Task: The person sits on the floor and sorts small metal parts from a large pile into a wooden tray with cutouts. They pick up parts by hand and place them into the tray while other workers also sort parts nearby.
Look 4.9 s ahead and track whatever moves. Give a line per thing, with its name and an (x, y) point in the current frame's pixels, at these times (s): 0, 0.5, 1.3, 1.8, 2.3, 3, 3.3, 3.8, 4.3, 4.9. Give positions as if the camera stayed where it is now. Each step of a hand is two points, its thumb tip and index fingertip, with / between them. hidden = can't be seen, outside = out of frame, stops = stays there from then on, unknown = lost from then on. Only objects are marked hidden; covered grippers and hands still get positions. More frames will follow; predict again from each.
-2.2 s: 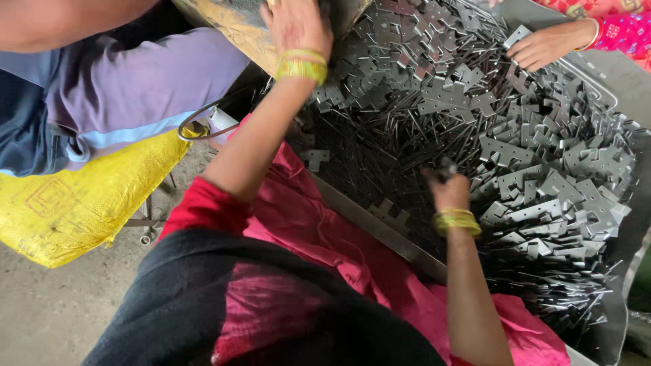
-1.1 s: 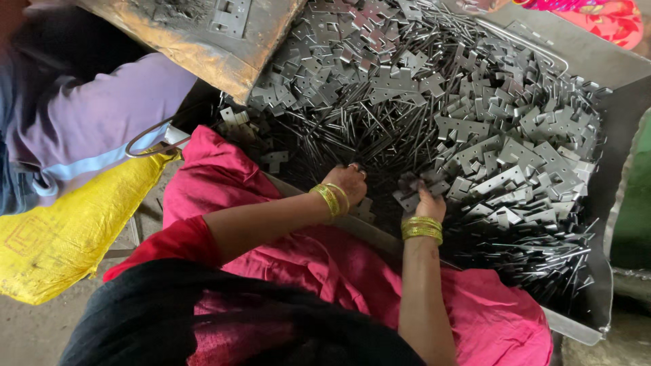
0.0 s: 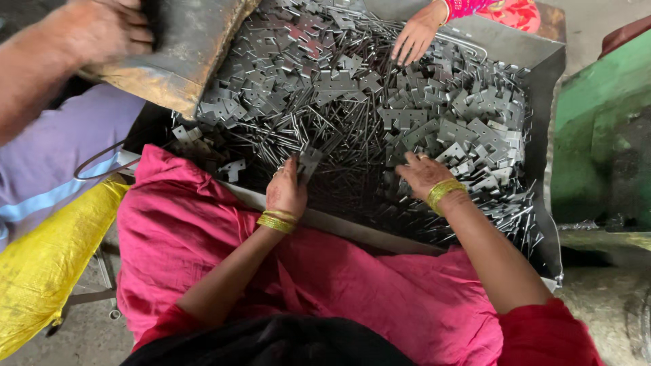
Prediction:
steel hinge plate: (308, 165) (324, 160) (246, 141) (216, 88) (185, 32) (185, 32) (185, 32) hidden hidden hidden
steel hinge plate: hidden hidden hidden hidden (341, 159) (341, 107) (314, 163) (261, 145) (224, 99) (166, 27)
left hand: (306, 180)/(298, 157) (311, 193)/(307, 166) (257, 148)/(238, 132) (201, 35)/(179, 11) (271, 166)/(272, 162) (270, 159)/(272, 148) (311, 151)/(310, 141) (274, 129)/(265, 121) unknown
right hand: (415, 184)/(403, 170) (401, 182)/(399, 173) (335, 166)/(336, 142) (362, 169)/(371, 159) (355, 152)/(361, 146) (338, 120)/(347, 110) (350, 146)/(341, 149) (329, 151)/(333, 143) (344, 188)/(336, 172) (351, 119)/(357, 122)

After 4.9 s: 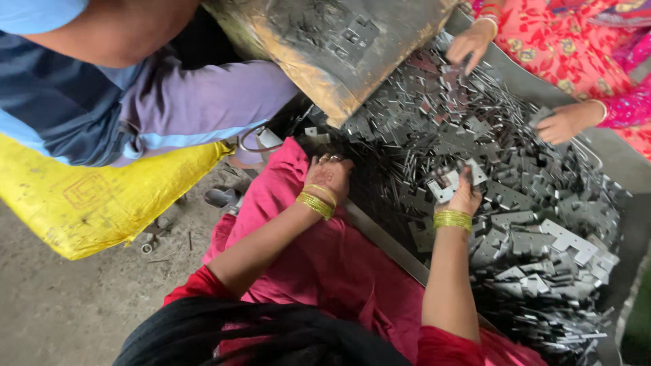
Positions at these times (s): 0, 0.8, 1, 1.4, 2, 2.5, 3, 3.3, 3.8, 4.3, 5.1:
steel hinge plate: (456, 181) (431, 208) (419, 213) (421, 225) (427, 237) (405, 213) (379, 137) (363, 115) (349, 29) hidden hidden
steel hinge plate: hidden hidden hidden hidden hidden hidden hidden (464, 214) (428, 189) (415, 173) (409, 198)
left hand: (341, 176)/(346, 170) (335, 147)/(332, 144) (335, 143)/(332, 143) (405, 182)/(409, 177) (406, 194)/(411, 190) (408, 200)/(407, 191) (378, 134)/(371, 123) (361, 120)/(357, 108) (348, 38)/(338, 22) (375, 65)/(368, 49) (398, 172)/(399, 167)
right hand: (447, 171)/(449, 174) (444, 206)/(443, 199) (424, 214)/(424, 208) (426, 222)/(429, 212) (429, 242)/(428, 230) (416, 208)/(405, 203) (412, 202)/(436, 205) (487, 213)/(478, 205) (455, 180)/(445, 165) (406, 178)/(421, 183) (420, 204)/(410, 197)

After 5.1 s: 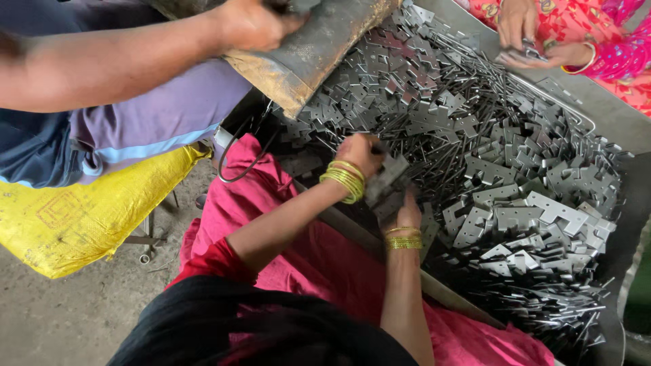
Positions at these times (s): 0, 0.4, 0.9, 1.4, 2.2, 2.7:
steel hinge plate: (388, 183) (384, 184) (347, 136) (335, 96) (314, 25) (314, 25)
steel hinge plate: hidden hidden hidden hidden (422, 153) (412, 208)
left hand: (378, 158)/(379, 152) (375, 185)/(376, 175) (346, 131)/(339, 119) unknown
right hand: (407, 188)/(396, 182) (424, 194)/(440, 201) (412, 217)/(398, 196) (390, 197)/(416, 195) (404, 149)/(418, 152) (418, 192)/(408, 191)

